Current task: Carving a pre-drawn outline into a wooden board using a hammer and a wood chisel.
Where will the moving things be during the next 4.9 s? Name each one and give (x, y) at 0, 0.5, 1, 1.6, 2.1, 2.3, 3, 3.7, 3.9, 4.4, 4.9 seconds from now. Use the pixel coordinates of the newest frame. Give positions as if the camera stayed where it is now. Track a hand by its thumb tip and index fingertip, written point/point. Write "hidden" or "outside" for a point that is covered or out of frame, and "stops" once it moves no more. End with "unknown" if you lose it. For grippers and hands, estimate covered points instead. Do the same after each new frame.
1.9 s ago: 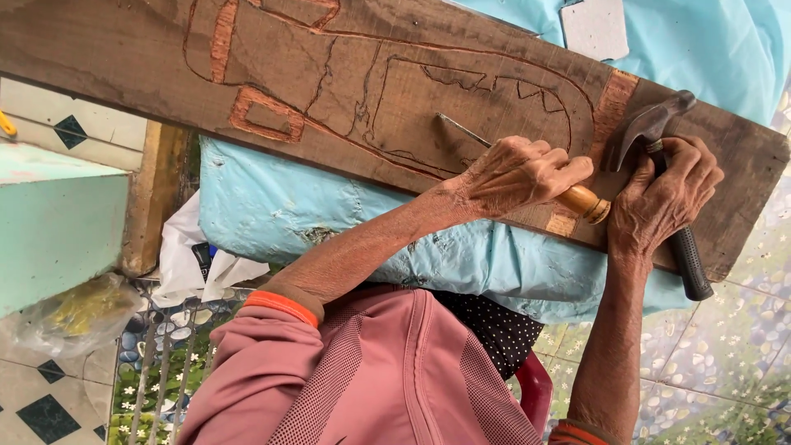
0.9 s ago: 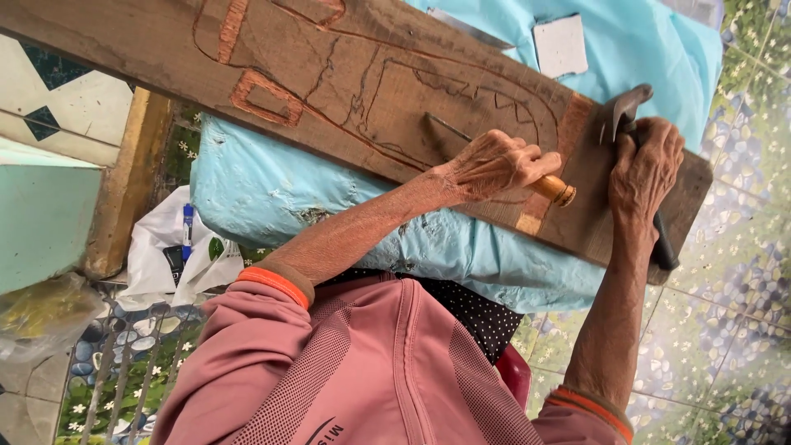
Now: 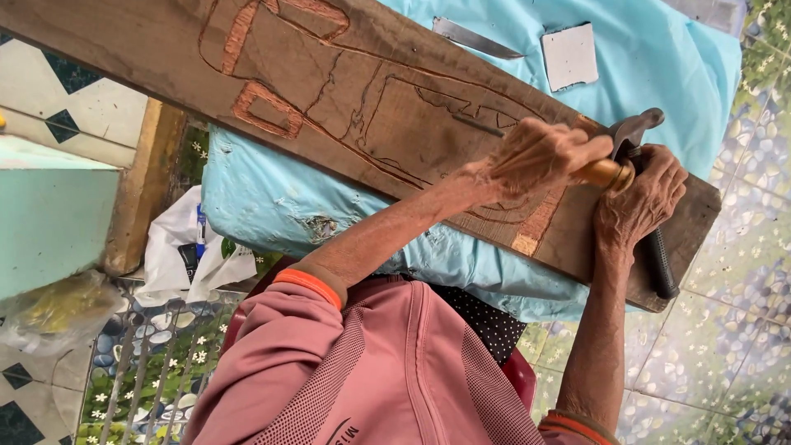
wood chisel with wooden handle: (586, 169) (588, 154) (578, 164) (579, 155) (582, 143) (583, 128) (585, 117) (586, 107) stops
claw hammer with black grip: (639, 180) (642, 180) (640, 181) (639, 178) (638, 178) (635, 177) (704, 168) (658, 163) (651, 161) stops
left hand: (607, 166)/(592, 154) (608, 155)/(595, 134) (586, 134)/(582, 144) (573, 126)/(582, 138) (589, 127)/(588, 121) (606, 144)/(584, 115) (585, 106)/(581, 102) (589, 99)/(583, 92) (592, 97)/(583, 90) (592, 97)/(586, 86) (587, 95)/(582, 83)
right hand: (630, 163)/(642, 158) (632, 156)/(644, 159) (624, 168)/(643, 158) (628, 158)/(641, 157) (627, 157)/(641, 156) (627, 169)/(641, 155) (697, 168)/(693, 160) (658, 159)/(649, 143) (651, 161)/(641, 146) (643, 167)/(637, 152) (642, 166)/(635, 152)

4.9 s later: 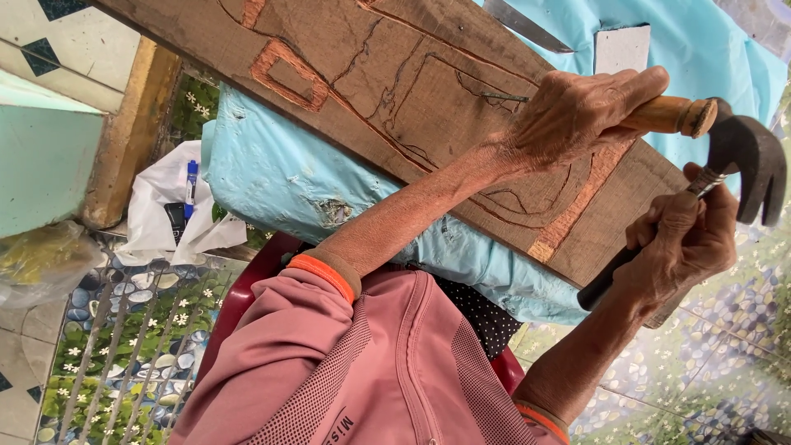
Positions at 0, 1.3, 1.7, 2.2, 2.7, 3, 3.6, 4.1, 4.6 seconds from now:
wood chisel with wooden handle: (643, 114) (639, 85) (637, 94) (631, 103) (625, 98) (625, 96) (614, 99) (622, 115) (623, 122)
claw hammer with black grip: (697, 190) (718, 238) (747, 150) (738, 172) (714, 255) outside (782, 173) (743, 166) outside
left hand: (644, 105)/(649, 94) (653, 84)/(631, 77) (654, 91)/(634, 85) (659, 103)/(637, 93) (636, 85)/(624, 90) (642, 92)/(628, 86) (649, 118)/(614, 99) (648, 117)/(605, 116) (622, 108)/(626, 110)
right hand: (694, 190)/(686, 174) outside/(752, 202) (748, 143)/(738, 104) (734, 169)/(724, 133) (784, 185)/(763, 194) outside/(761, 202) (754, 168)/(737, 154) (744, 162)/(764, 146) outside

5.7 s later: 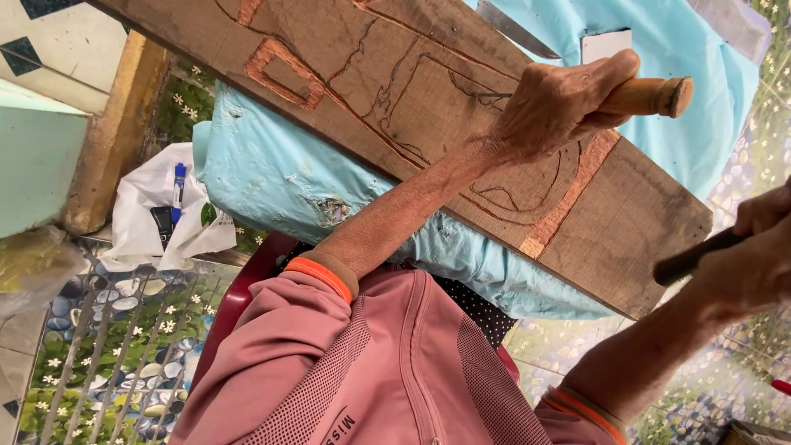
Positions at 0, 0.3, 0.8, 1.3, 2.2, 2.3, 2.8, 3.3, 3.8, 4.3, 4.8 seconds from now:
wood chisel with wooden handle: (623, 96) (618, 106) (622, 97) (617, 169) (453, 130) (460, 145) (469, 204) (467, 155) (504, 217) (600, 208) (623, 202)
claw hammer with black grip: (723, 242) (776, 135) (696, 233) (661, 190) (643, 200) stops
left hand: (610, 93)/(615, 88) (620, 96)/(617, 90) (628, 101)/(622, 88) (592, 153)/(583, 146) (461, 119)/(479, 84) (473, 149)/(484, 113) (479, 214)/(493, 173) (476, 184)/(482, 98) (512, 235)/(512, 208) (620, 191)/(604, 189) (645, 223)/(636, 186)
right hand: outside/(741, 218) (761, 168)/(744, 160) (767, 172)/(732, 174) (660, 184)/(665, 177) (635, 195)/(647, 188) (634, 195)/(648, 188) (636, 193)/(650, 187) (638, 192)/(650, 186) (635, 191)/(648, 184) (638, 187)/(646, 184) (630, 201)/(646, 185)

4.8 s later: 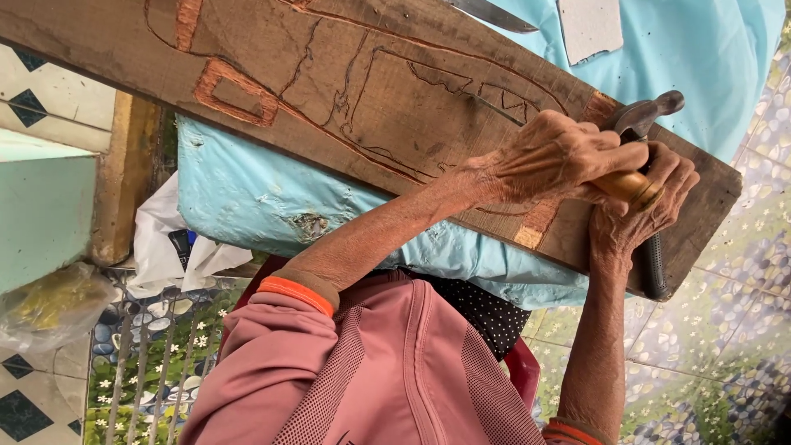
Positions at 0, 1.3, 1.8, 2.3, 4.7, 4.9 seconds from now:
wood chisel with wooden handle: (612, 182) hidden hidden hidden (505, 21) (505, 19)
right hand: (623, 178)/(646, 155) (633, 162)/(648, 151) stops

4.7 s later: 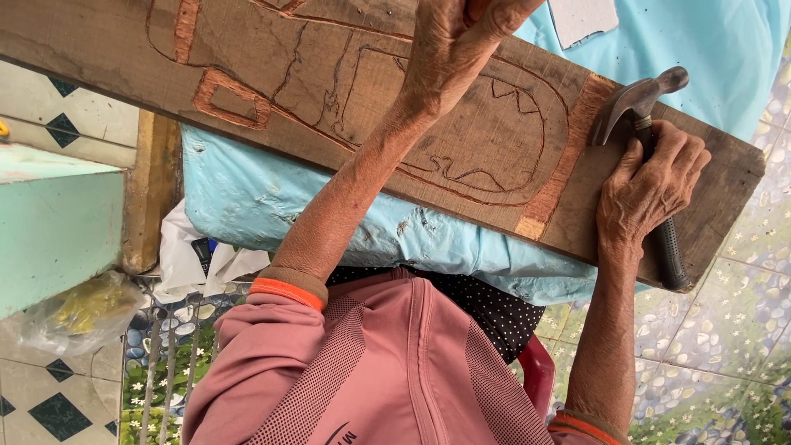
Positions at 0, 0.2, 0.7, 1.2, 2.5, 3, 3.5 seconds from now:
wood chisel with wooden handle: (477, 9) (476, 7) outside outside (484, 5) (481, 8) hidden

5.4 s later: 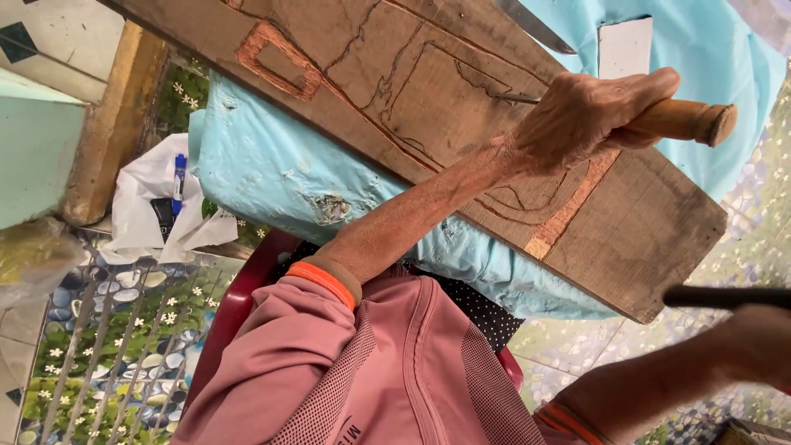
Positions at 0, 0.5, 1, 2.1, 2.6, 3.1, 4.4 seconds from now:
wood chisel with wooden handle: (650, 117) (654, 111) (660, 116) (680, 100) (692, 80) (684, 87) (667, 110)
claw hammer with black grip: hidden hidden (785, 170) (722, 267) (725, 230) (722, 235) (761, 174)
left hand: (651, 113)/(663, 101) (652, 109)/(667, 94) (642, 106)/(661, 99) (682, 100)/(677, 86) (685, 87)/(696, 55) (677, 89)/(684, 63) (664, 107)/(675, 90)

